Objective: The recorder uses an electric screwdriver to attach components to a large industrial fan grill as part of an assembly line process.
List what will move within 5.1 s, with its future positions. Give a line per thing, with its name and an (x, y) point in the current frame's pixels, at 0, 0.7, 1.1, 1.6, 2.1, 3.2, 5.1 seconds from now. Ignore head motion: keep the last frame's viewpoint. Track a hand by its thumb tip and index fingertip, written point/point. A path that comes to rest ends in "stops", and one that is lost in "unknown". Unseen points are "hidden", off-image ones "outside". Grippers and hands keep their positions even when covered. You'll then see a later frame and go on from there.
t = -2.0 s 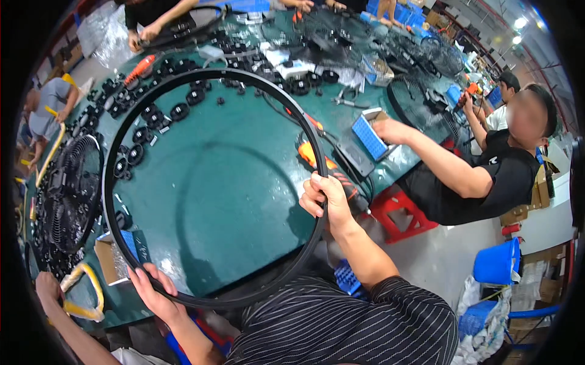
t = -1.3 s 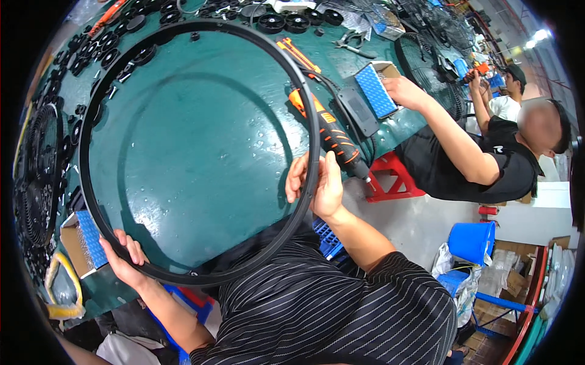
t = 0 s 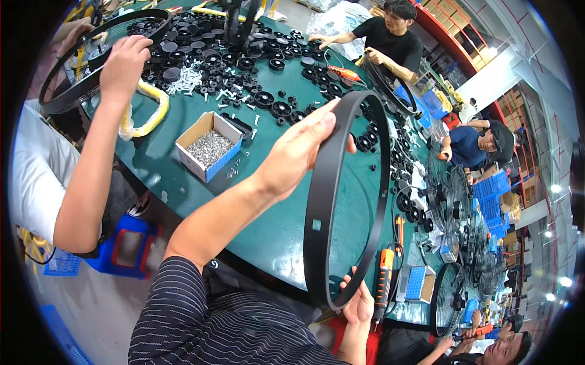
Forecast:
black plastic ring: (349, 199) (313, 226) (304, 228) (313, 217) stops
black wire fan grill with motor housing: (448, 203) (448, 203) (448, 203) (448, 203) (448, 203) (485, 218) (345, 189)
left hand: (329, 112)/(350, 103) (262, 147)/(266, 140) (247, 173)/(247, 152) (225, 200)/(226, 182) (236, 186)/(231, 168) (301, 169)/(316, 149) (184, 96)/(184, 82)
right hand: (364, 282)/(356, 269) (321, 305)/(326, 301) (361, 294)/(370, 288) (345, 277)/(361, 271) (431, 269)/(447, 266) (505, 239)/(505, 248) (358, 236)/(407, 178)

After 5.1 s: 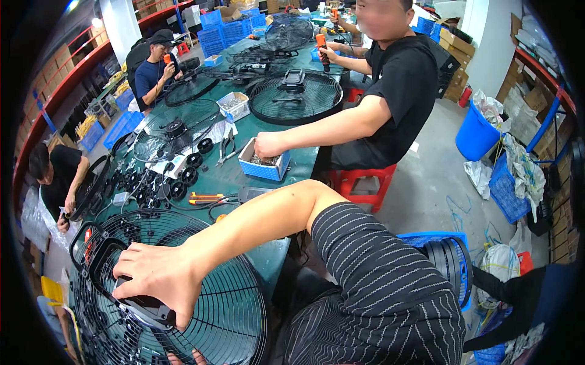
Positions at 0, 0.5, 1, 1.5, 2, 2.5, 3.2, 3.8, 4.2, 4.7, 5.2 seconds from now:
black plastic ring: (187, 308) (187, 308) (187, 308) (187, 308) (187, 308) (187, 308) (212, 292) (208, 301) (208, 313) (209, 322) (204, 321)
black wire fan grill with motor housing: (165, 297) (176, 282) (199, 288) (204, 292) (196, 306) (190, 315) (209, 290) (200, 300) (201, 310) (203, 321) (198, 320)
left hand: outside outside outside outside outside/(204, 364) outside (196, 348)/(184, 353) outside/(161, 359) outside outside outside/(162, 361)
right hand: (186, 321)/(120, 296) (183, 294)/(135, 273) (194, 280)/(147, 266) (207, 300)/(161, 293) (209, 298)/(165, 295) (200, 311)/(145, 274) (246, 222)/(237, 212) (258, 291)/(232, 245) (274, 308)/(237, 266) stops

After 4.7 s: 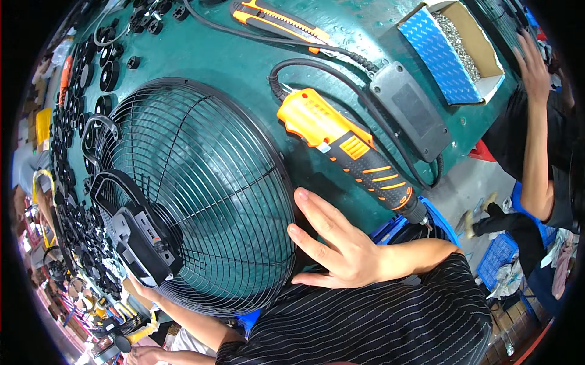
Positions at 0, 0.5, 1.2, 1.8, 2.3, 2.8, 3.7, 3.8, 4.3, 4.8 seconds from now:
black plastic ring: (196, 196) (190, 200) (191, 208) stops
black wire fan grill with motor housing: (188, 201) (183, 204) (183, 212) stops
orange and black electric screwdriver: (349, 151) (349, 151) (356, 150) (395, 137) outside outside outside hidden outside (289, 209)
small silver screw: hidden hidden hidden hidden hidden (212, 311) (233, 313) (253, 325) (277, 231) (289, 162)
left hand: (133, 276)/(126, 267) (137, 235)/(130, 227) (130, 282)/(118, 275) (155, 279)/(154, 277) (135, 288)/(136, 289) (203, 312)/(204, 309) (219, 315)/(222, 304) (240, 331)/(242, 321) (257, 232)/(254, 226) (243, 162)/(285, 129)
right hand: (302, 281)/(289, 227) (304, 283)/(289, 230) (377, 185)/(384, 157) (377, 170)/(385, 115) unknown

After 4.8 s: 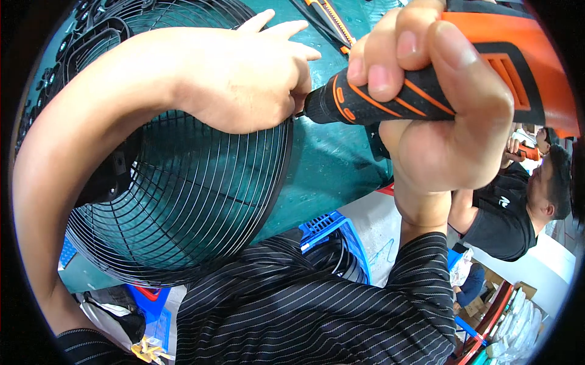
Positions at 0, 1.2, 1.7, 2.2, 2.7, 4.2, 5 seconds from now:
orange and black electric screwdriver: (439, 78) (403, 114) (435, 126) (446, 135) (480, 195) (405, 152) (393, 315)
left hand: (259, 96)/(302, 90) (270, 109)/(312, 99) (276, 108)/(294, 109) (284, 126)/(321, 117) (305, 86)/(324, 51) (66, 217)/(66, 214) (198, 308)/(208, 302)
right hand: (506, 80)/outside (314, 138)/outside (338, 137)/(389, 15) (312, 203)/(290, 76) (506, 223)/(540, 109) (368, 144)/(398, 98) (441, 364)/(498, 318)

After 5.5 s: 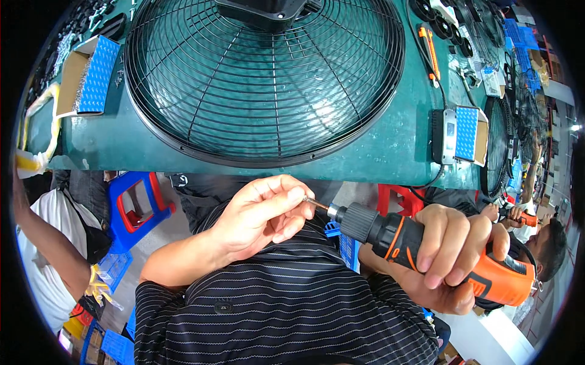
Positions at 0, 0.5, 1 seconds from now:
orange and black electric screwdriver: (434, 251) (421, 258) (427, 242)
small silver screw: (305, 198) (316, 183) (324, 175)
left hand: (293, 185)/(310, 199) (306, 173)/(319, 193) (311, 170)/(329, 180)
right hand: (469, 299)/(509, 247) (430, 309)/(481, 268) (447, 288)/(491, 248)

